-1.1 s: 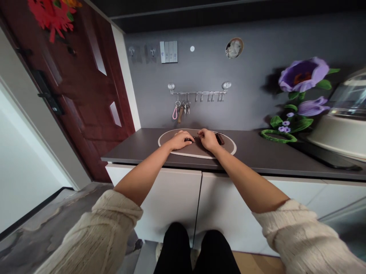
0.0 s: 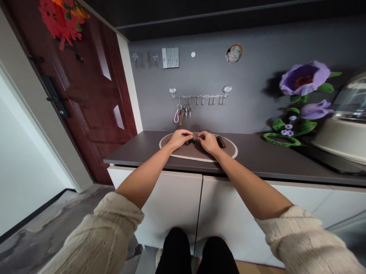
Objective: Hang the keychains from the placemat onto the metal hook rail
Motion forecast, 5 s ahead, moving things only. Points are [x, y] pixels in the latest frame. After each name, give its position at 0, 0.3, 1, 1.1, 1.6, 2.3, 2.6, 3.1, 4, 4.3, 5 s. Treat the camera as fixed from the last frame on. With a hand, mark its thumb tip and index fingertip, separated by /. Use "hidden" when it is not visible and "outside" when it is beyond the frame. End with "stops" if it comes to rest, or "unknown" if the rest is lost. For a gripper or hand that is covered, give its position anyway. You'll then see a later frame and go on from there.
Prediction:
black-headed key set: [195, 139] [192, 138] [194, 138] [195, 137] [197, 128] [198, 107] hidden hidden [197, 109] stops
right hand: [199, 138]/[197, 136] [195, 136]/[193, 135] [197, 133]/[196, 135] [197, 133]/[197, 135] [200, 125]/[199, 127] [202, 105]/[199, 105] unknown

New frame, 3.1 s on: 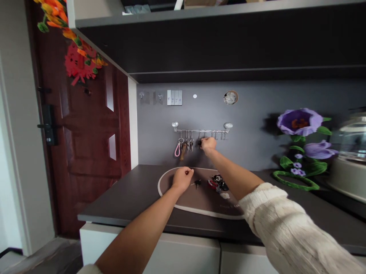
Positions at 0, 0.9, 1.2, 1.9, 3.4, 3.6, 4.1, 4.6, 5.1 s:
black-headed key set: [197, 183] [197, 183] [197, 183] hidden [202, 174] [202, 174] [207, 164] [207, 143] [206, 143]
left hand: [193, 170]/[193, 175] [195, 176]/[196, 177] [199, 180]/[199, 182] [199, 179]/[199, 181] [201, 170]/[200, 170] [202, 170]/[201, 171] [198, 172]/[199, 176] stops

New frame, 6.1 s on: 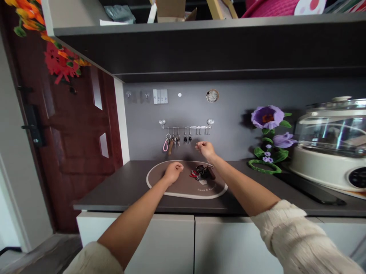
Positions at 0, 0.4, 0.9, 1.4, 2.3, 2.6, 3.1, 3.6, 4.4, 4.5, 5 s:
keychain with red tag and silver key: [194, 174] [194, 174] [193, 174] [193, 174] [192, 172] [193, 172] [196, 170] [198, 156] [197, 141] stops
left hand: [182, 168]/[183, 169] [192, 173]/[195, 170] [195, 177]/[197, 176] [192, 171]/[194, 171] [194, 166]/[194, 165] [195, 166]/[195, 165] [191, 163]/[192, 165] stops
right hand: [198, 145]/[196, 145] [203, 161]/[201, 161] [204, 167]/[201, 167] [204, 168]/[200, 168] [196, 168]/[194, 168] [197, 167]/[196, 167] [199, 163]/[198, 165] [200, 149]/[201, 150] [199, 135]/[198, 135] stops

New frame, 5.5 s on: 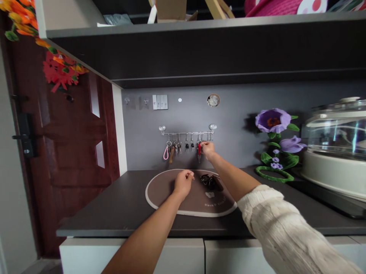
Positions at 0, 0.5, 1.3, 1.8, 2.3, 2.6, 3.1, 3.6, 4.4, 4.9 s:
dark key bunch with brown strap: [213, 182] [213, 182] [213, 182] [216, 183] [214, 183] [212, 180] [209, 179] [208, 180] [210, 177] [211, 156]
left hand: [192, 173]/[194, 176] [193, 175]/[194, 176] [201, 178]/[202, 177] [210, 184]/[207, 185] [205, 181]/[206, 183] [203, 176]/[205, 178] [202, 170]/[203, 171] [204, 169]/[205, 170] [198, 166]/[200, 170] [198, 169]/[200, 174]

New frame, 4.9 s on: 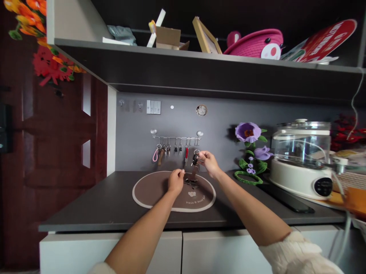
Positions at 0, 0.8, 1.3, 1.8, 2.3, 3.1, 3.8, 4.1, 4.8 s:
dark key bunch with brown strap: [195, 159] [192, 152] [193, 153] [192, 154] [190, 156] stops
left hand: [183, 170]/[185, 175] [180, 171]/[182, 176] [180, 171]/[182, 176] [180, 171]/[182, 176] [180, 171]/[182, 174] [181, 178]/[183, 176] [184, 183]/[185, 182] [184, 181]/[185, 181] [183, 174]/[185, 174]
right hand: [199, 152]/[199, 155] [193, 144]/[194, 145] [193, 147]/[193, 148] [192, 147]/[193, 149] [195, 149]/[195, 147] [193, 177]/[192, 175] [195, 179]/[193, 177] [196, 179]/[194, 177] [191, 178]/[190, 176]

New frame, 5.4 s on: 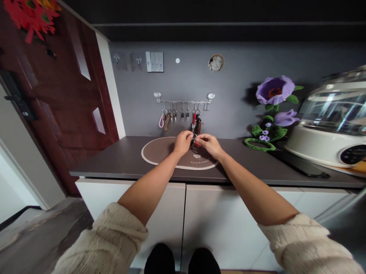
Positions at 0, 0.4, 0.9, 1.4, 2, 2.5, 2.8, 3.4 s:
bunch of black and silver keys: [194, 142] [195, 142] [200, 140] [204, 121] [204, 117] [205, 119] stops
right hand: [196, 139]/[196, 139] [198, 138]/[199, 139] [203, 132]/[204, 135] [207, 118]/[208, 117] [207, 111]/[207, 110] [205, 114]/[206, 113] [207, 115]/[208, 115] [208, 119]/[209, 118]

